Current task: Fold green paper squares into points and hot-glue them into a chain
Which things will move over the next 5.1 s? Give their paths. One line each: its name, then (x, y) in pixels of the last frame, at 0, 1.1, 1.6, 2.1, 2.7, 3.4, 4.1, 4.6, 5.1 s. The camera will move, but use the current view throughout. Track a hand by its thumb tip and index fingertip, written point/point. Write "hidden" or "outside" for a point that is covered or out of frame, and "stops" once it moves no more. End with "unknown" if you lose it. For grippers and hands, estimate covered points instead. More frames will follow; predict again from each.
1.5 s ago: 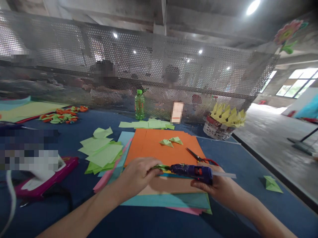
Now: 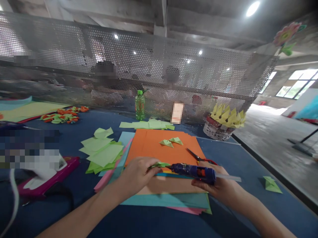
dark blue hot glue gun: (197, 173) (197, 171) (195, 171) (194, 172) (199, 171) (195, 174) (196, 170) (218, 148) (222, 156)
left hand: (161, 166)/(160, 173) (161, 168)/(158, 176) (160, 167)/(161, 171) (157, 165)/(161, 167) (158, 166)/(160, 166) (157, 169)/(161, 170) (158, 167)/(161, 167) (157, 163)/(160, 164) (158, 164)/(161, 164)
right hand: (194, 180)/(198, 180) (191, 179)/(201, 179) (191, 178)/(200, 180) (191, 181)/(197, 182) (194, 181)/(199, 181) (190, 182)/(201, 184) (191, 177)/(200, 180) (213, 156)/(222, 163) (219, 159)/(231, 169)

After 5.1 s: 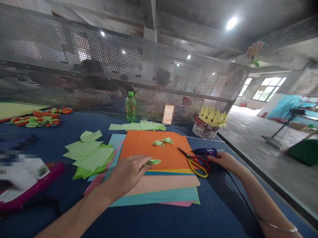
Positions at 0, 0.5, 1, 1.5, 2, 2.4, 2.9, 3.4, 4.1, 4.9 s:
chain of green paper points: (153, 162) (151, 161) (137, 143) (137, 145) (149, 167) (151, 170) (151, 171) (151, 172) (149, 173) (151, 177)
folded green paper point: (158, 143) (158, 143) (154, 142) (162, 141) (164, 166) (162, 169) (161, 171) (161, 170) (163, 172) (171, 174)
left hand: (150, 164)/(153, 163) (150, 163)/(149, 167) (138, 146)/(135, 151) (140, 147)/(133, 155) (153, 170)/(153, 174) (151, 174)/(155, 177) (153, 175)/(155, 179) (155, 175)/(157, 179) (158, 173)/(157, 183) (162, 178)/(153, 188)
right hand: (206, 156)/(216, 163) (184, 145)/(184, 148) (155, 141)/(155, 137) (160, 135)/(161, 134) (173, 166)/(170, 165) (173, 168)/(168, 170) (171, 169)/(166, 170) (170, 170)/(165, 171) (169, 171)/(164, 173) (166, 179)/(163, 162)

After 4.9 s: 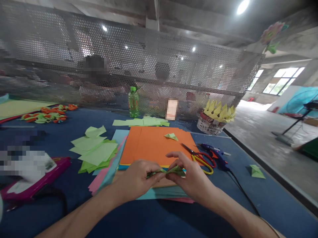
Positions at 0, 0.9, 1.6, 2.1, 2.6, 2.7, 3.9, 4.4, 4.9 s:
chain of green paper points: (155, 173) (147, 183) (147, 187) (149, 184) (152, 179) (153, 177) (148, 177) (149, 171) (149, 166)
folded green paper point: (174, 171) (172, 172) (172, 174) (172, 172) (172, 172) (172, 171) (172, 165) (170, 159) (168, 153)
left hand: (165, 174)/(156, 184) (163, 169)/(147, 182) (164, 182)/(160, 189) (163, 177)/(158, 186) (163, 177)/(157, 186) (163, 177)/(157, 185) (164, 173)/(158, 181) unknown
right hand: (169, 176)/(167, 158) (167, 178)/(166, 159) (164, 184)/(164, 162) (165, 179)/(165, 162) (165, 179)/(165, 162) (165, 178)/(165, 162) (168, 176)/(169, 157) (185, 149)/(184, 144) (180, 155)/(180, 149)

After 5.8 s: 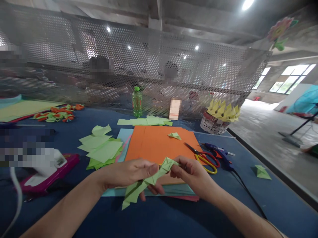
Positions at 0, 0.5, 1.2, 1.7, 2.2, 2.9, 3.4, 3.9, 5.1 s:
dark blue hot glue gun: (219, 153) (219, 153) (219, 153) (219, 151) (215, 149) (205, 143) (205, 163) (204, 164) (197, 168)
chain of green paper points: (147, 181) (145, 185) (146, 173) (155, 157) (145, 146) (154, 157) (154, 161) (155, 162) (159, 166)
folded green paper point: (168, 165) (166, 167) (161, 154) (165, 153) (156, 140) (163, 156) (164, 160) (163, 162) hidden
left hand: (163, 169)/(167, 184) (170, 176)/(166, 190) (163, 155)/(160, 168) (162, 160)/(160, 165) (155, 148)/(156, 157) (165, 160)/(158, 167) (162, 165)/(161, 165) (162, 166)/(162, 164) (161, 168)/(161, 171)
right hand: (170, 167)/(170, 173) (168, 171)/(170, 178) (178, 135)/(180, 134) (220, 157)/(230, 163) unknown

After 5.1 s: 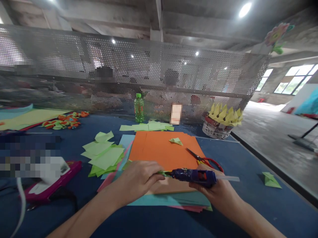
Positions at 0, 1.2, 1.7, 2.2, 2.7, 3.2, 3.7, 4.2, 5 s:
dark blue hot glue gun: (197, 177) (201, 171) (198, 174) (199, 174) (202, 171) (213, 153) (236, 155) (239, 157) (239, 161)
chain of green paper points: (160, 173) (159, 167) (161, 170) (161, 169) (159, 166) (157, 162) (158, 162) (158, 162) (153, 158)
left hand: (161, 175)/(162, 178) (160, 168)/(160, 169) (161, 172)/(161, 176) (161, 171)/(162, 172) (159, 167)/(159, 168) (159, 163)/(159, 165) (158, 164)/(158, 165) (159, 165)/(159, 167) (156, 159)/(152, 166)
right hand: (190, 179)/(196, 182) (192, 175)/(198, 176) (190, 177)/(199, 181) (190, 176)/(200, 180) (193, 174)/(203, 177) (203, 160)/(208, 163) (232, 156)/(234, 161) (240, 161)/(244, 160) (174, 138)/(175, 135)

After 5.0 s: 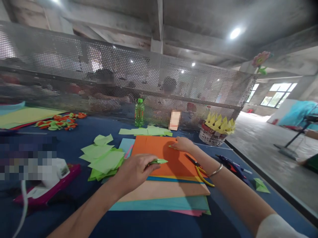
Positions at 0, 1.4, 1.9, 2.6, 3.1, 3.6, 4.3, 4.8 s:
chain of green paper points: (156, 162) (162, 176) (163, 177) (163, 178) stops
folded green paper point: (172, 145) (188, 174) (187, 174) (184, 177) (183, 177) (184, 177) (183, 179) (181, 179)
left hand: (160, 163)/(154, 170) (170, 181)/(170, 179) (170, 181)/(170, 180) (171, 181)/(169, 181) (172, 181)/(170, 181) (173, 183)/(168, 186) (172, 181)/(169, 188) (170, 181)/(167, 191)
right hand: (173, 144)/(175, 140) (187, 173)/(188, 176) (186, 174)/(187, 178) (185, 177)/(185, 181) (184, 177)/(184, 180) (184, 177)/(183, 179) (185, 179)/(183, 181) (183, 181)/(182, 183)

